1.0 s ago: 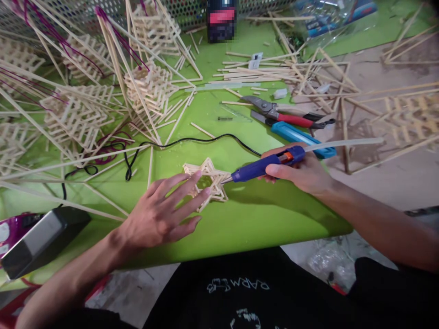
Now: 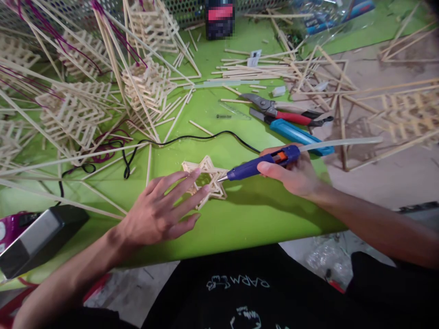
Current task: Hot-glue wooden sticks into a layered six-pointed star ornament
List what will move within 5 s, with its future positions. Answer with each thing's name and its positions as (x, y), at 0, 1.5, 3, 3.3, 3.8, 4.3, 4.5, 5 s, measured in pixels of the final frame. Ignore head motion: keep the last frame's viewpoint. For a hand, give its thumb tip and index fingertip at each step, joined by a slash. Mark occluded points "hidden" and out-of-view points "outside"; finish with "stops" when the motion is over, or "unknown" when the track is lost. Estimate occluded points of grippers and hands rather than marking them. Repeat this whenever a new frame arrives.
blue hot glue gun: (263, 163) (268, 184) (255, 220) (254, 220) (262, 220) (269, 208) (273, 187) (224, 155)
left hand: (195, 209)/(207, 190) (193, 211)/(205, 191) (186, 204)/(209, 188) stops
right hand: (253, 163)/(266, 172) (254, 196)/(260, 186) (243, 223)/(257, 201) (245, 221)/(257, 204) (255, 223)/(262, 205) (257, 215)/(262, 195) (251, 196)/(262, 179) (212, 174)/(227, 158)

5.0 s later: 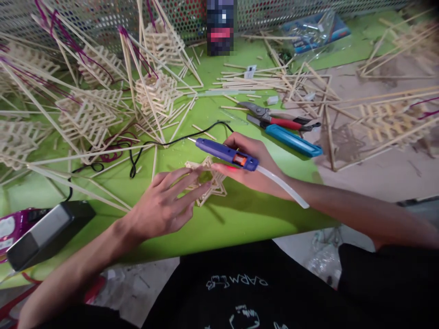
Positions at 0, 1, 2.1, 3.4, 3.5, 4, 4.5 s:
blue hot glue gun: (226, 154) (222, 160) (222, 161) (232, 152) (233, 152) (243, 139) (247, 134)
small layered wooden stick star: (206, 181) (206, 182) (206, 182) (206, 180) (206, 180) (215, 188) (209, 180)
left hand: (190, 200)/(209, 186) (188, 201)/(209, 187) (187, 201)/(204, 191) (191, 191)/(187, 168) (189, 189)/(185, 175) (203, 209)/(195, 186) (202, 202)/(187, 166)
right hand: (214, 170)/(228, 157) (210, 176)/(222, 163) (211, 175)/(222, 163) (218, 164)/(229, 157) (218, 163)/(229, 157) (224, 150)/(241, 147) (229, 141)/(245, 141)

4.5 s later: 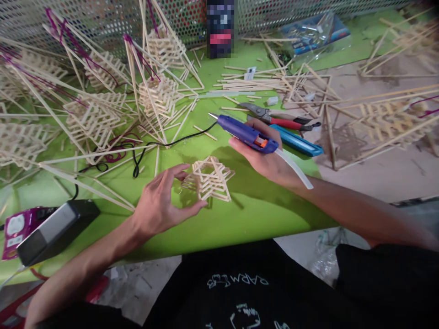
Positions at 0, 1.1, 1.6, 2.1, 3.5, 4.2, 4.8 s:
blue hot glue gun: (246, 133) (246, 135) (266, 136) (265, 167) (259, 172) (258, 162) (224, 152)
left hand: (203, 201)/(188, 165) (202, 199)/(187, 158) (201, 205)/(208, 183) stops
right hand: (229, 141)/(245, 141) (228, 143)/(244, 142) (254, 141)/(252, 147) (255, 172)/(257, 171) (246, 175)/(258, 178) (240, 174)/(249, 163) (213, 167)/(225, 157)

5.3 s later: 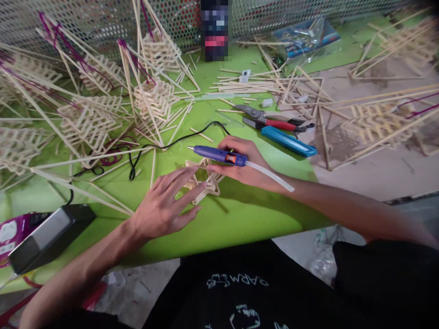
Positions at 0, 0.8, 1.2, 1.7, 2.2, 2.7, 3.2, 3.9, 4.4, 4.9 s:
blue hot glue gun: (219, 154) (232, 147) (253, 160) (261, 186) (258, 195) (253, 195) (251, 196) (255, 193) stops
left hand: (196, 203)/(205, 185) (195, 200)/(185, 163) (202, 203)/(186, 165) (193, 191)/(181, 153) (195, 202)/(202, 175) (195, 204)/(210, 186) stops
right hand: (209, 171)/(221, 160) (217, 161)/(231, 154) (239, 170)/(243, 161) (248, 194)/(248, 178) (262, 206)/(253, 185) (255, 207)/(254, 187) (252, 196)/(257, 183) (260, 205)/(258, 181) (252, 209)/(254, 178) (251, 207)/(254, 179)

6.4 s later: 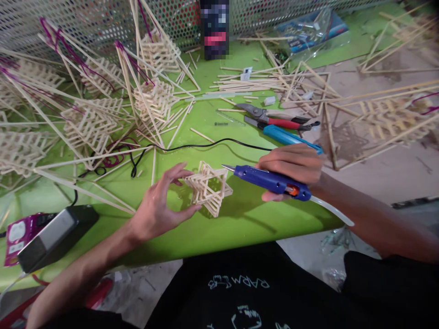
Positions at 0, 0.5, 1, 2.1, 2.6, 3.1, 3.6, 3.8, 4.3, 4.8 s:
blue hot glue gun: (272, 181) (268, 179) (268, 181) (268, 181) (268, 181) (267, 181) (267, 181) (267, 182) (277, 178) (286, 180)
small layered wooden stick star: (209, 188) (210, 187) (208, 186) (203, 182) (207, 185) (206, 184) (208, 188) (206, 187) (212, 195) (213, 197)
left hand: (198, 203)/(188, 163) (193, 199)/(188, 160) (205, 212)/(189, 163) (205, 208)/(184, 157) (197, 200)/(186, 157) (203, 207)/(187, 159) (199, 201)/(186, 158) (205, 209)/(187, 159) (204, 227)/(186, 160) (200, 231)/(187, 163)
right hand: (257, 201)/(259, 173) (256, 199)/(259, 172) (257, 198)/(258, 176) (259, 198)/(258, 176) (256, 196)/(255, 176) (256, 200)/(257, 175) (255, 199)/(256, 176) (256, 200)/(257, 177) (270, 194)/(260, 173) (277, 204)/(266, 176)

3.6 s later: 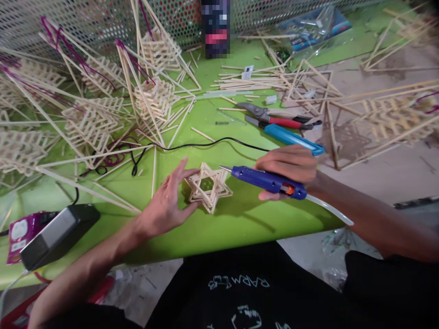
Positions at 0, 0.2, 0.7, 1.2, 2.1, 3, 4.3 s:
blue hot glue gun: (268, 181) (268, 181) (278, 177) (287, 179) hidden (284, 180) hidden
small layered wooden stick star: (209, 187) (207, 186) (212, 194) (214, 197) (214, 193) (210, 189) (207, 189)
left hand: (199, 200)/(187, 157) (205, 208)/(188, 159) (205, 226)/(186, 159) (200, 230)/(188, 162) (202, 213)/(187, 174) (204, 211)/(188, 170) (200, 210)/(195, 165)
right hand: (256, 198)/(257, 175) (257, 200)/(258, 177) (271, 193)/(261, 173) (278, 203)/(267, 176) unknown

